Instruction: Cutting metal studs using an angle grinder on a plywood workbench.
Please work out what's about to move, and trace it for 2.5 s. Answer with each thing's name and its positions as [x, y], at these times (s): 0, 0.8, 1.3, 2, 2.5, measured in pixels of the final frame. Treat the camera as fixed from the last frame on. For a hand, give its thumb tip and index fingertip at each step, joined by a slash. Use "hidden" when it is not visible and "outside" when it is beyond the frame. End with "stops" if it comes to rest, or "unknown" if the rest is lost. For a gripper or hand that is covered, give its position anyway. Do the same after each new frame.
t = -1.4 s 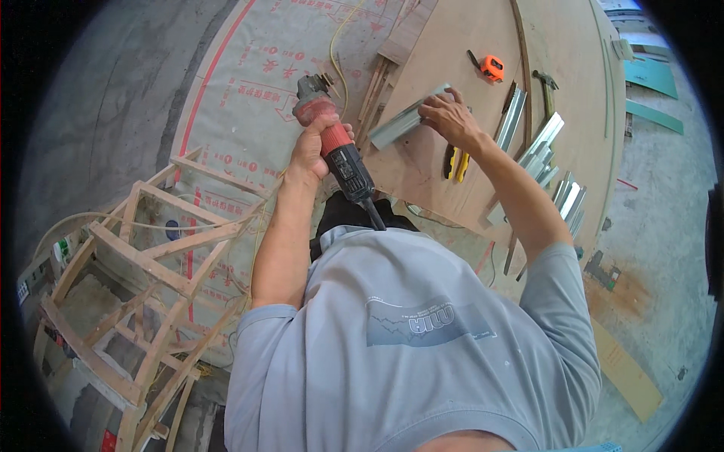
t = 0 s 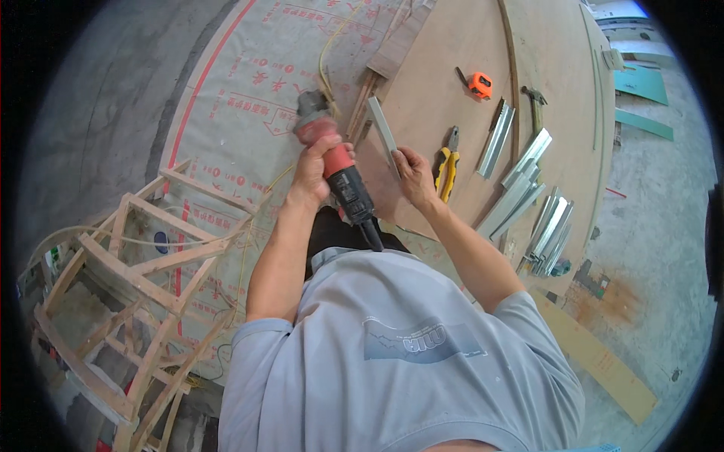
red and black angle grinder: [336, 160] [337, 160] [325, 167] [350, 153] [362, 148]
short metal stud piece: [387, 138] [417, 139] [419, 129] [384, 142] [385, 141]
left hand: [335, 139]/[336, 139] [337, 138]/[340, 140] [322, 146]/[326, 148] [350, 132]/[350, 131] [362, 126]/[356, 119]
right hand: [391, 153]/[388, 156] [412, 144]/[411, 140] [433, 135]/[427, 124] [390, 152]/[387, 152] [392, 150]/[386, 151]

